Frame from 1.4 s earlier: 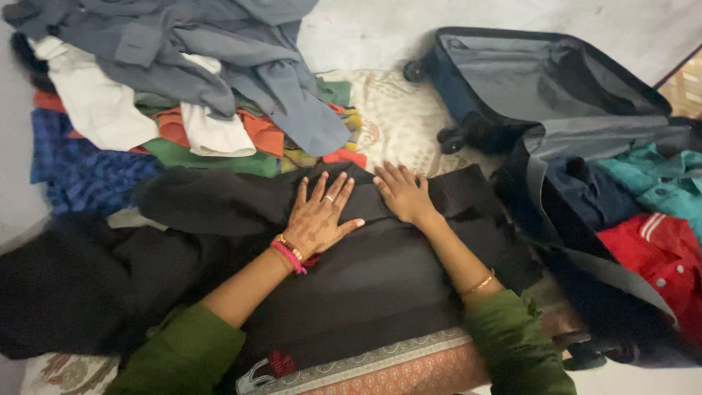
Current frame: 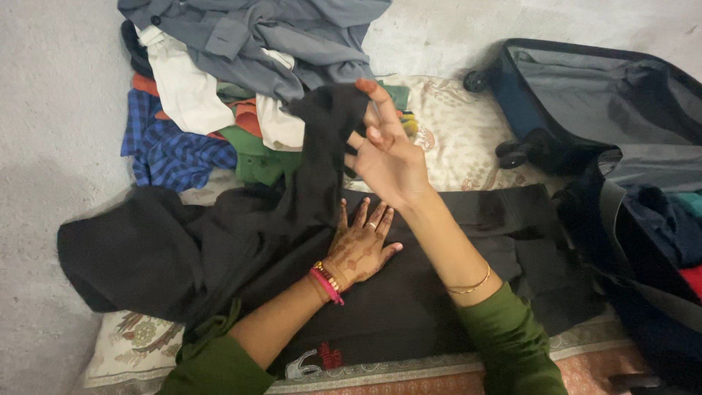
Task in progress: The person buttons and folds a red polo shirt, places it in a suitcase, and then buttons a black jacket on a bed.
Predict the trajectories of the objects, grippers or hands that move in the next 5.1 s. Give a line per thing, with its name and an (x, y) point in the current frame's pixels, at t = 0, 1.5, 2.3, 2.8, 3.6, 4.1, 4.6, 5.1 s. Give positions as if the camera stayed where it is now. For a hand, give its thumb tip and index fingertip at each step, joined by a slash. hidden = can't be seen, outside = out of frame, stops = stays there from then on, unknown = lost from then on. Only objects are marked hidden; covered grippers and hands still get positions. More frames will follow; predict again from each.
black hooded jacket: (335, 274) (341, 285) (349, 272) stops
left hand: (399, 248)/(387, 210) outside (208, 213)/(213, 203) (198, 200)/(190, 192) (214, 211)/(216, 194) (213, 214)/(213, 198) stops
right hand: (376, 136)/(362, 91) (316, 237)/(314, 206) (323, 229)/(320, 196) (328, 220)/(304, 192) (276, 293)/(261, 246) outside (322, 227)/(308, 216) (331, 346)/(269, 334)

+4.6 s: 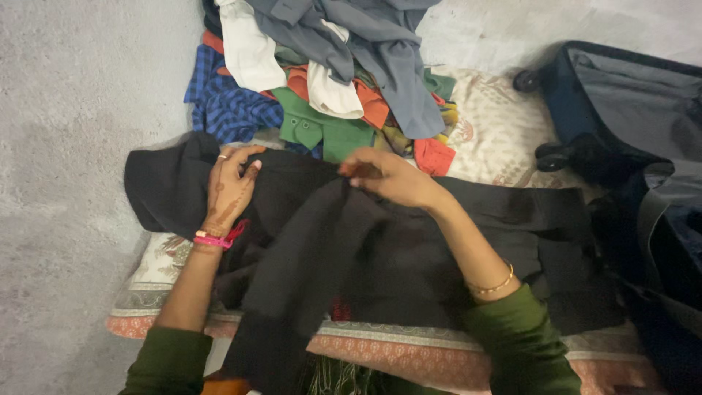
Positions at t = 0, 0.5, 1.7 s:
left hand: (259, 163)/(260, 147) (258, 164)/(259, 147) (293, 198)/(296, 184)
right hand: (355, 188)/(344, 176) (346, 297)/(292, 275) (483, 111)/(478, 108)

